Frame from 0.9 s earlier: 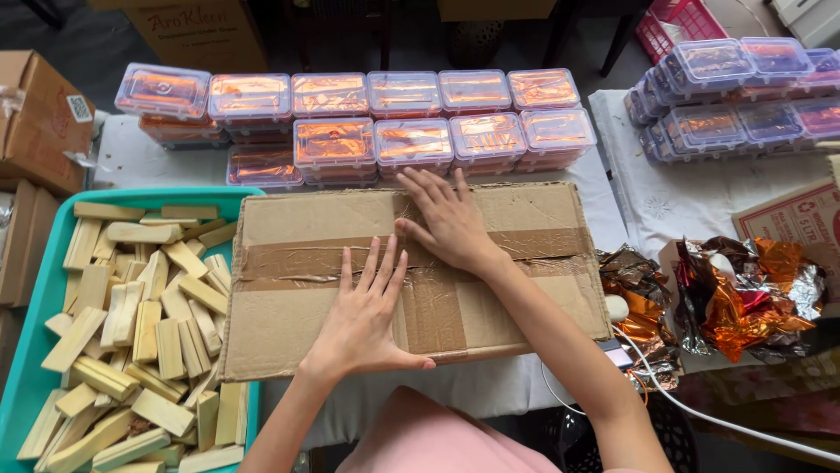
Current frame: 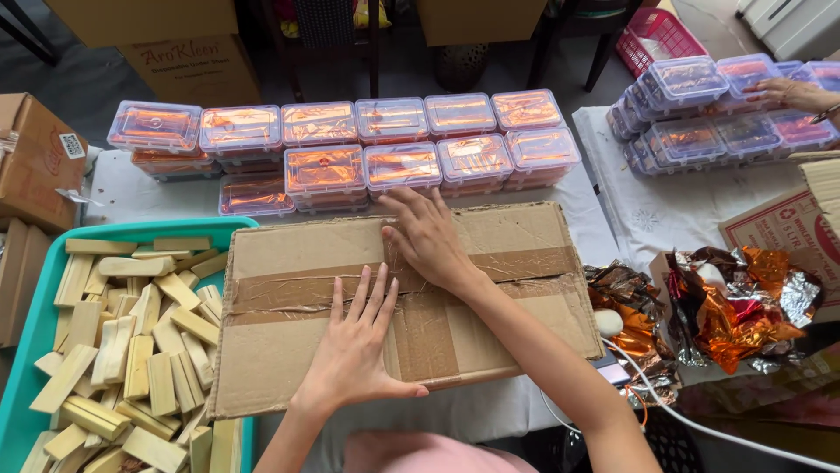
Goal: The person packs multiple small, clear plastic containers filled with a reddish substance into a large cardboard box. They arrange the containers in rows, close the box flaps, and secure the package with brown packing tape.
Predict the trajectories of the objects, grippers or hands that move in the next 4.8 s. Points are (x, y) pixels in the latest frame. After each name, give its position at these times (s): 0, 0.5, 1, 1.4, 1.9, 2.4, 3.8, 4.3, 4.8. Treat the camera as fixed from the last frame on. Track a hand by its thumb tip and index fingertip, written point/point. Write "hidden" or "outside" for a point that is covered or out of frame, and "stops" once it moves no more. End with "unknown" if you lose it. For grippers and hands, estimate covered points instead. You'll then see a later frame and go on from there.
left hand: (429, 395)/(389, 276) (428, 392)/(389, 272) (429, 390)/(390, 273) (427, 391)/(390, 274) (427, 391)/(393, 277) (425, 385)/(375, 267) (228, 293)/(213, 288) (218, 273)/(206, 279) (224, 280)/(216, 290)
right hand: (382, 236)/(381, 206) (388, 231)/(389, 208) (388, 229)/(391, 206) (389, 228)/(389, 205) (385, 235)/(385, 199) (392, 261)/(384, 216) (404, 320)/(394, 241) stops

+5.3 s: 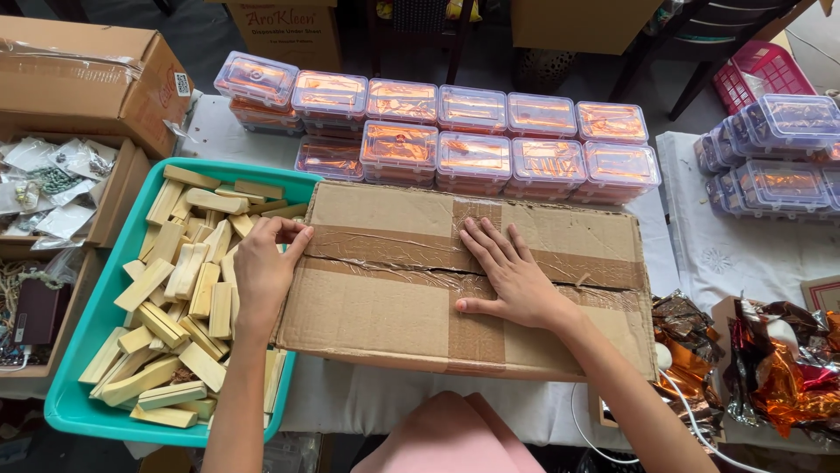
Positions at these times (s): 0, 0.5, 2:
left hand: (311, 231)/(301, 232) (457, 336)/(441, 229) (523, 410)/(510, 271)
right hand: (457, 309)/(464, 229) (457, 311)/(464, 230) (432, 247)/(448, 193)

